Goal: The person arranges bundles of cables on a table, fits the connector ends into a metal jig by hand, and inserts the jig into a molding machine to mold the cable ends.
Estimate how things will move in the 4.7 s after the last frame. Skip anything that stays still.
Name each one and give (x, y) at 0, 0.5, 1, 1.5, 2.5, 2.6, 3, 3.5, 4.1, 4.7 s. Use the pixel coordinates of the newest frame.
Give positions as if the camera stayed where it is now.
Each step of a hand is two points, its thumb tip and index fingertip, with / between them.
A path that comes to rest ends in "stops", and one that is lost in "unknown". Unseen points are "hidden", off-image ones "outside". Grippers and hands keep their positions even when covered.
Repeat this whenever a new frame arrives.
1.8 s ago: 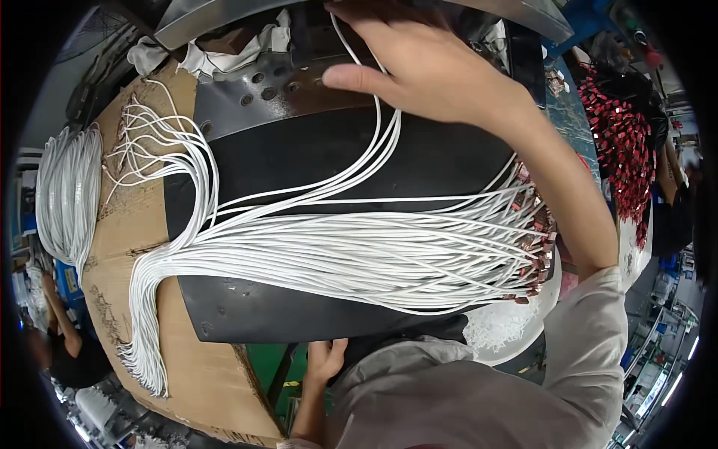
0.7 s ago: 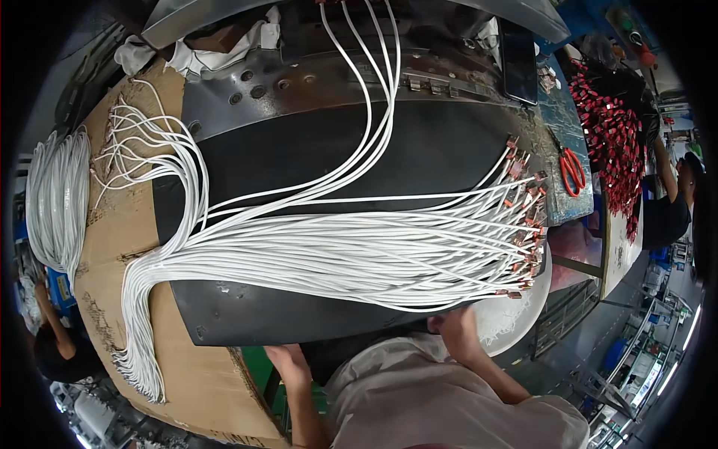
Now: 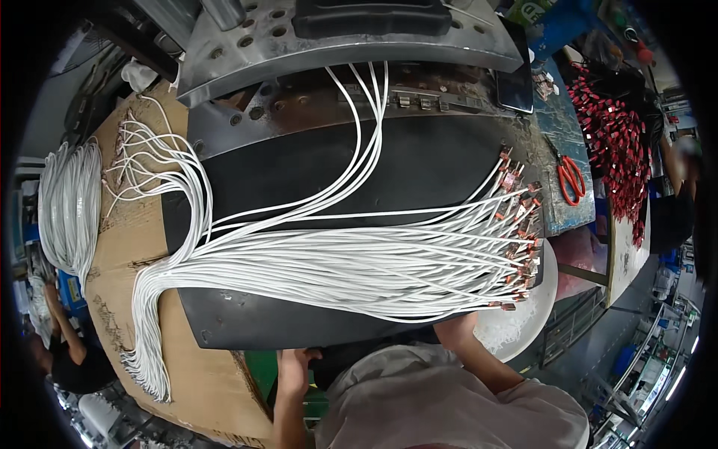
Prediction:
metal jig bar: (424, 102) (424, 102) (424, 102) (424, 102) (416, 107) (408, 123) (404, 129) stops
bunch of four white USB cables: (366, 155) (299, 118) (246, 110) stops
bunch of four white USB cables: hidden hidden (375, 196) (367, 179) (367, 223) (375, 229) (376, 231) (378, 242) (388, 240) (393, 245)
left hand: (286, 324)/(312, 325) (301, 152)/(320, 119) (322, 213)/(319, 200) (313, 193)/(311, 178) (398, 177)/(402, 174) (406, 185)/(406, 175) (407, 185)/(404, 178) (404, 178)/(404, 182) (405, 172)/(397, 176) (415, 189)/(405, 180)
right hand: (464, 289)/(435, 274) (461, 299)/(421, 230) (472, 226)/(473, 185) (453, 218)/(416, 166) (420, 128)/(429, 103) (432, 153)/(440, 133) (415, 132)/(405, 153) (428, 129)/(412, 148) (427, 135)/(410, 150) (424, 148)/(415, 151)

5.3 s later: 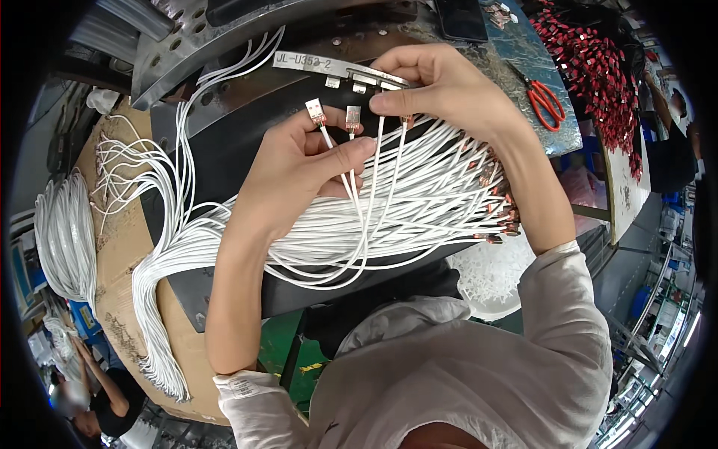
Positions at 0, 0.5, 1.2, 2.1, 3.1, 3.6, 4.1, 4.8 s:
metal jig bar: (353, 73) (344, 92) (356, 90) (357, 89) (314, 24) hidden hidden hidden
bunch of four white USB cables: (188, 103) (188, 103) (188, 103) (161, 173) hidden hidden hidden hidden
bunch of four white USB cables: (370, 196) (375, 200) (394, 176) (392, 158) (345, 97) (294, 72) (189, 108) (189, 108)
left hand: (369, 143)/(357, 132) (368, 135)/(357, 125) (324, 132)/(318, 125) (127, 148)/(127, 148) (412, 122)/(371, 119) (314, 33)/(291, 43) (342, 386)/(359, 322) (283, 302)/(283, 288)
right hand: (370, 107)/(364, 90) (367, 118)/(360, 97) (378, 106)/(368, 84) (405, 34)/(406, 17) (360, 11)/(344, 6) outside (487, 339)/(447, 332) (465, 237)/(436, 223)

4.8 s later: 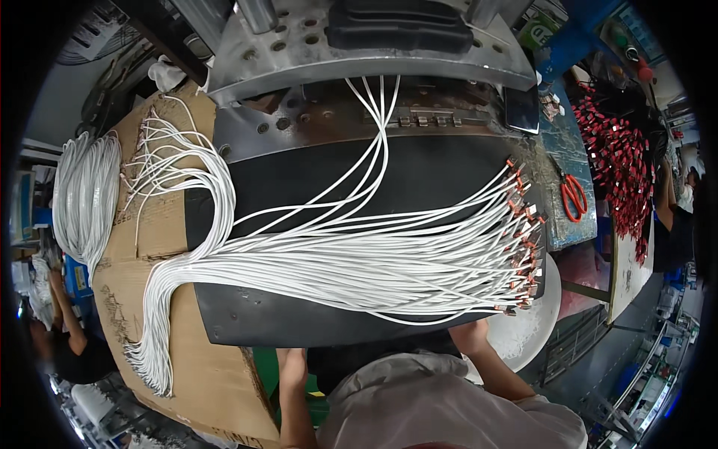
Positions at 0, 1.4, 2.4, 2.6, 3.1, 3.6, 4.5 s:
metal jig bar: (429, 120) (429, 120) (429, 120) (429, 120) (429, 120) (437, 145) (428, 149)
bunch of four white USB cables: hidden hidden (405, 167) (463, 190) (387, 270) (413, 258) (418, 262)
left hand: (294, 330)/(295, 318) (241, 365)/(248, 332) (328, 183)/(325, 184) (382, 205)/(391, 209) (431, 205)/(436, 208) (435, 214)/(434, 200) (436, 200)/(434, 193)

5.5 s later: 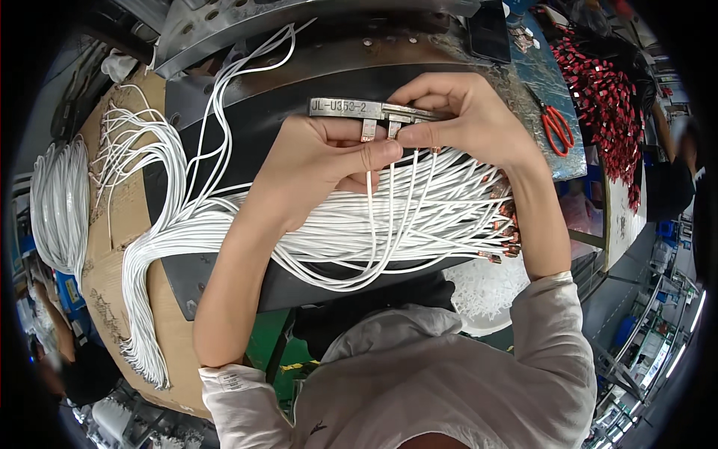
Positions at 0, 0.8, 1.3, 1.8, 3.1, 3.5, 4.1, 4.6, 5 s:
metal jig bar: (381, 111) (391, 89) (391, 89) (388, 86) hidden hidden hidden hidden hidden
bunch of four white USB cables: (222, 88) (242, 75) (156, 102) hidden hidden hidden hidden hidden hidden
bunch of four white USB cables: (398, 208) (418, 159) (418, 159) (418, 159) (418, 159) (418, 159) (418, 159) (260, 85) (222, 88)
left hand: (400, 146)/(391, 143) (307, 37)/(319, 2) (87, 150)/(87, 133) (415, 218)/(406, 174) (364, 113)/(334, 72) (285, 303)/(295, 296) (297, 291)/(305, 279) (272, 120)/(280, 91) (301, 183)/(294, 162)
right hand: (400, 137)/(390, 105) outside (445, 48)/(442, 34) (456, 95)/(446, 70) (445, 166)/(405, 116) (463, 268)/(440, 248) (460, 251)/(434, 234) (451, 228)/(446, 155) (480, 202)/(478, 132)

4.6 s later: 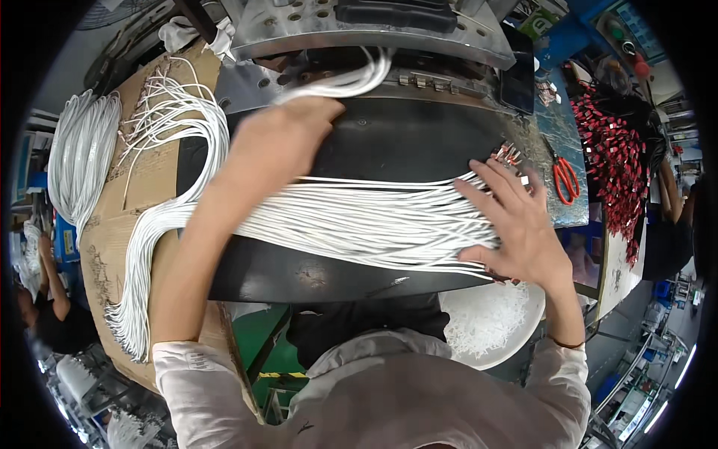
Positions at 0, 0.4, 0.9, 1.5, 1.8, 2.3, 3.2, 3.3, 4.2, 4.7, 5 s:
metal jig bar: (426, 82) (426, 82) (426, 82) (426, 82) (426, 82) (426, 82) (424, 97) (420, 101) (423, 114) (434, 120) (427, 131)
bunch of four white USB cables: (314, 92) (274, 86) stops
bunch of four white USB cables: hidden hidden (398, 162) (381, 116) (437, 126) (379, 211) (398, 208) (400, 209) (407, 212) (418, 219) (419, 222)
left hand: (319, 127)/(330, 102) (334, 188)/(332, 169) (328, 161)/(330, 144) (300, 123)/(308, 118) (344, 140)/(360, 148) (449, 152)/(451, 152) (430, 166)/(430, 160) (433, 163)/(435, 158) (421, 146)/(420, 152) (425, 177)/(419, 172) (429, 170)/(422, 163)
right hand: (460, 254)/(465, 188) (489, 235)/(495, 173) (465, 213)/(462, 168) (439, 195)/(426, 166) (524, 127)/(508, 143) (453, 112)/(440, 81) (442, 111)/(428, 130) (440, 113)/(428, 130) (436, 156)/(428, 131) (441, 148)/(438, 125) (435, 155)/(430, 130)

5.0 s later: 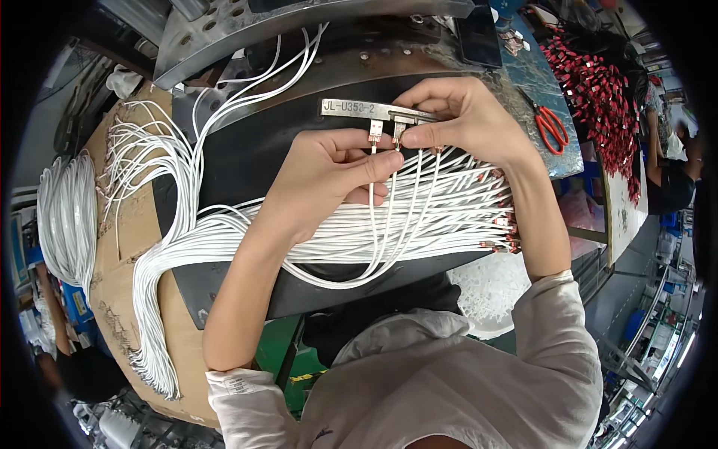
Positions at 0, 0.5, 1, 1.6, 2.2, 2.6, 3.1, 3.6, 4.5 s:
metal jig bar: (387, 112) (390, 100) (390, 100) (390, 100) (362, 101) hidden hidden hidden hidden
bunch of four white USB cables: (227, 106) (235, 101) (238, 101) (135, 131) hidden hidden hidden hidden hidden
bunch of four white USB cables: (402, 208) (415, 166) (415, 166) (415, 166) (388, 158) (329, 74) (327, 83) (334, 106) (334, 106)
left hand: (397, 153)/(392, 145) (321, 61)/(323, 32) (326, 32)/(313, 24) (191, 173)/(174, 147) (439, 183)/(402, 149) (354, 57)/(334, 66) (353, 48)/(322, 46) (301, 333)/(330, 328) (353, 341)/(353, 348)
right hand: (402, 134)/(392, 109) outside outside (377, 55)/(377, 46) (421, 101)/(402, 87) outside outside (441, 295)/(420, 278) (435, 273)/(404, 273)

